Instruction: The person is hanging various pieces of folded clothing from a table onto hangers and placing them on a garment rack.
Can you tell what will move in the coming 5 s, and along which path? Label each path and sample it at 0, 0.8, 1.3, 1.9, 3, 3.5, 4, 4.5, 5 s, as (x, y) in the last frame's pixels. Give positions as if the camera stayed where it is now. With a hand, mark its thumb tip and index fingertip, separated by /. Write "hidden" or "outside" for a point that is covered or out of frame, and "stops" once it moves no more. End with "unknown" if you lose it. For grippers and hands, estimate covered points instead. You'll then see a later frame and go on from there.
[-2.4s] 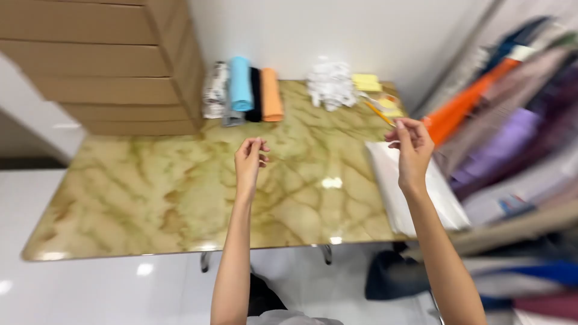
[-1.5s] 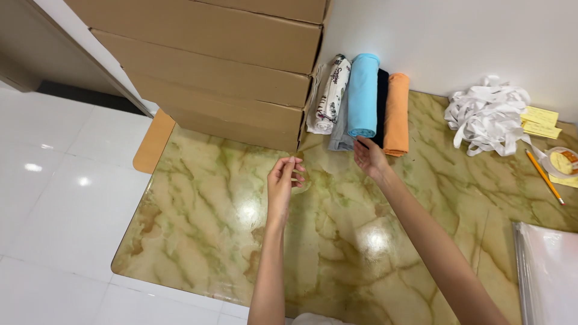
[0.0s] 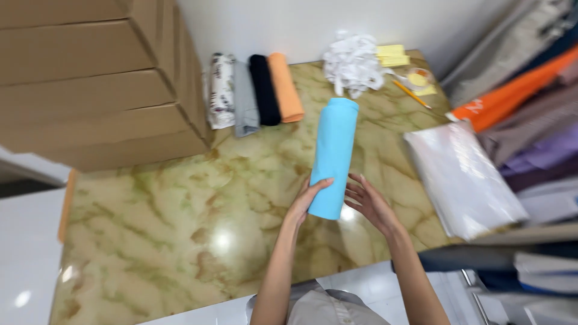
light blue polo shirt: (333, 158) (516, 293) (527, 313) (534, 313) outside outside (523, 320) (548, 314) (551, 321)
left hand: (339, 176)/(321, 170) (556, 316)/(531, 301) outside (492, 270)/(486, 268) (502, 284)/(493, 275) outside/(571, 314) outside/(534, 288) outside/(557, 309) outside/(565, 319)
right hand: (361, 177)/(349, 175) (565, 323)/(512, 290) (544, 323)/(555, 305) outside outside outside/(565, 322) outside/(561, 318) outside/(574, 316) outside

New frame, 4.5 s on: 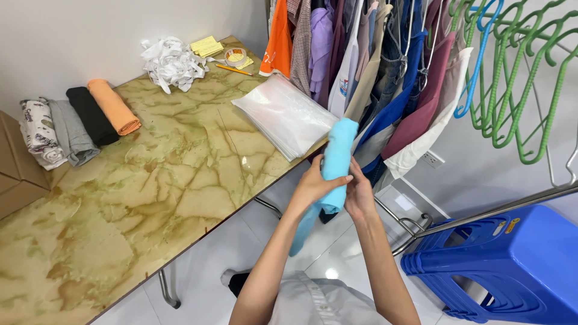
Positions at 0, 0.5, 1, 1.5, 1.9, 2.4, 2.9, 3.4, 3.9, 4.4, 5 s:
light blue polo shirt: (337, 166) (339, 169) (349, 174) (349, 180) (346, 178) (349, 184) (349, 195) (341, 201) (327, 204) (378, 174) (339, 165)
blue plastic hanger: (474, 61) (474, 61) (474, 61) (474, 61) (474, 61) (474, 61) (474, 61) (474, 61) (474, 61) (474, 61) (474, 37)
left hand: (353, 176)/(325, 156) (345, 151)/(328, 160) (354, 160)/(340, 164) (344, 153)/(339, 162) (342, 152)/(331, 158) (340, 157)/(338, 158) (354, 174)/(350, 143) (354, 177)/(336, 168) (373, 163)/(376, 165) (354, 114)/(354, 121) (350, 97)/(352, 106)
right hand: (353, 164)/(348, 157) (336, 173)/(349, 166) (362, 171)/(368, 169) (349, 172)/(353, 177) (350, 171)/(356, 170) (371, 166)/(360, 168) (360, 177)/(360, 168) (383, 155)/(366, 167) (361, 157)/(361, 157) (432, 158)/(433, 165) (452, 72)/(467, 65)

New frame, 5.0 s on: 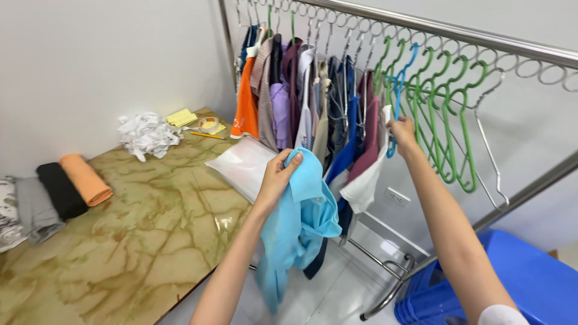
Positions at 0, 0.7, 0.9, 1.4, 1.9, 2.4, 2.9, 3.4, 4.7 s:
light blue polo shirt: (300, 212) (305, 206) (308, 203) (293, 236) (274, 245) (291, 235) (305, 228) (299, 233) (302, 240)
blue plastic hanger: (397, 99) (405, 115) (398, 131) (369, 160) (312, 192) (292, 202) (306, 189) (301, 196) (300, 201)
left hand: (301, 154)/(304, 161) (297, 148)/(301, 154) (300, 153)/(303, 160) (301, 178)/(298, 185) (289, 174)/(288, 183) (272, 193)/(258, 190) (248, 191)/(246, 188) (260, 188)/(254, 183) (264, 219)/(255, 212)
right hand: (389, 126)/(401, 120) (391, 172)/(392, 178) (388, 172)/(399, 163) (384, 163)/(370, 186) (329, 198)/(320, 222) (314, 188)/(316, 199) (330, 174)/(339, 195) (328, 192)/(335, 189) (318, 190)/(316, 181)

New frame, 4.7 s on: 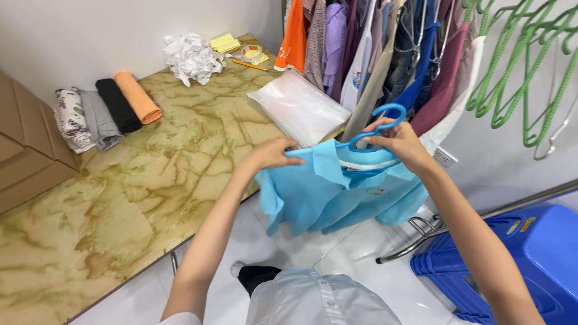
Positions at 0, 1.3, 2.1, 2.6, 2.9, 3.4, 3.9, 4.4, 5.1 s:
light blue polo shirt: (339, 191) (311, 181) (430, 216) (506, 278) (475, 234) (424, 157) (450, 116) (445, 128) (443, 124)
blue plastic hanger: (361, 149) (323, 128) (454, 148) (490, 178) (487, 136) (498, 36) outside (512, 3) outside
left hand: (301, 165)/(292, 156) (302, 153)/(287, 152) (396, 134)/(387, 146) (425, 138)/(439, 134) (402, 114)/(405, 114) (425, 97)/(417, 82) (422, 92)/(424, 84) (429, 93)/(435, 81) (427, 101)/(437, 89)
right hand: (366, 141)/(366, 131) (349, 154)/(352, 139) (484, 205)/(490, 218) (532, 235)/(521, 239) (496, 206)/(488, 201) (454, 117)/(455, 116) (491, 60)/(490, 62) (459, 84)/(470, 82) (454, 117)/(467, 99)

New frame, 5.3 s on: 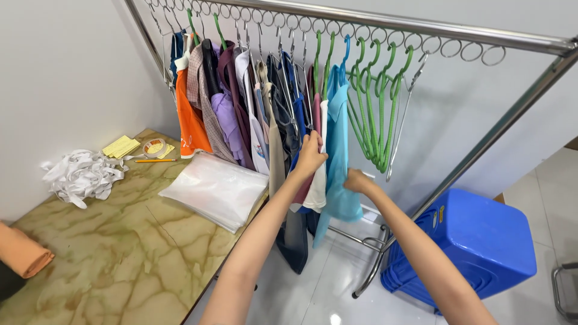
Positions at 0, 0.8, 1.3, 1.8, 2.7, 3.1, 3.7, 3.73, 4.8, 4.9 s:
light blue polo shirt: (339, 162) (273, 248) stops
white printed garment: outside outside outside outside outside outside (24, 254) (34, 251) (186, 282) (190, 286)
left hand: (324, 156)/(319, 145) (210, 186)/(211, 186) outside outside outside outside (40, 260)/(49, 248) (49, 260)/(57, 248) (157, 296)/(165, 290) (156, 300)/(162, 297)
right hand: (345, 186)/(343, 177) (265, 159)/(261, 154) (97, 215)/(95, 213) (46, 241)/(53, 237) (54, 243)/(61, 239) outside (30, 256)/(47, 242) (38, 254)/(54, 240) (208, 238)/(208, 244) (208, 237)/(200, 245)

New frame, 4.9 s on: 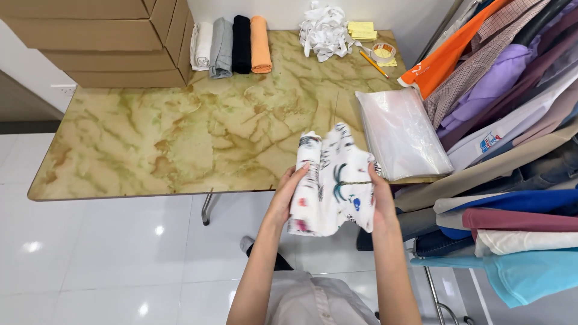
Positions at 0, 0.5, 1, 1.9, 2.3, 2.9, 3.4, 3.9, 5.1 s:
white printed garment: (332, 183) (333, 191) (319, 175) (332, 176) (325, 176) (349, 179) (344, 186) (334, 199) (424, 236)
left hand: (307, 166)/(304, 166) (309, 166)/(300, 163) (330, 148)/(333, 154) (326, 154)/(335, 160) (336, 160)/(336, 161) (352, 175)/(344, 161) (331, 176)/(344, 168) (374, 187)/(352, 182) (472, 204)/(463, 204)
right hand: (371, 166)/(357, 164) (388, 165)/(386, 163) (325, 170)/(334, 155) (318, 187)/(331, 166) (328, 182)/(333, 163) (380, 166)/(381, 175) (343, 182)/(370, 156) (364, 177)/(356, 174) outside

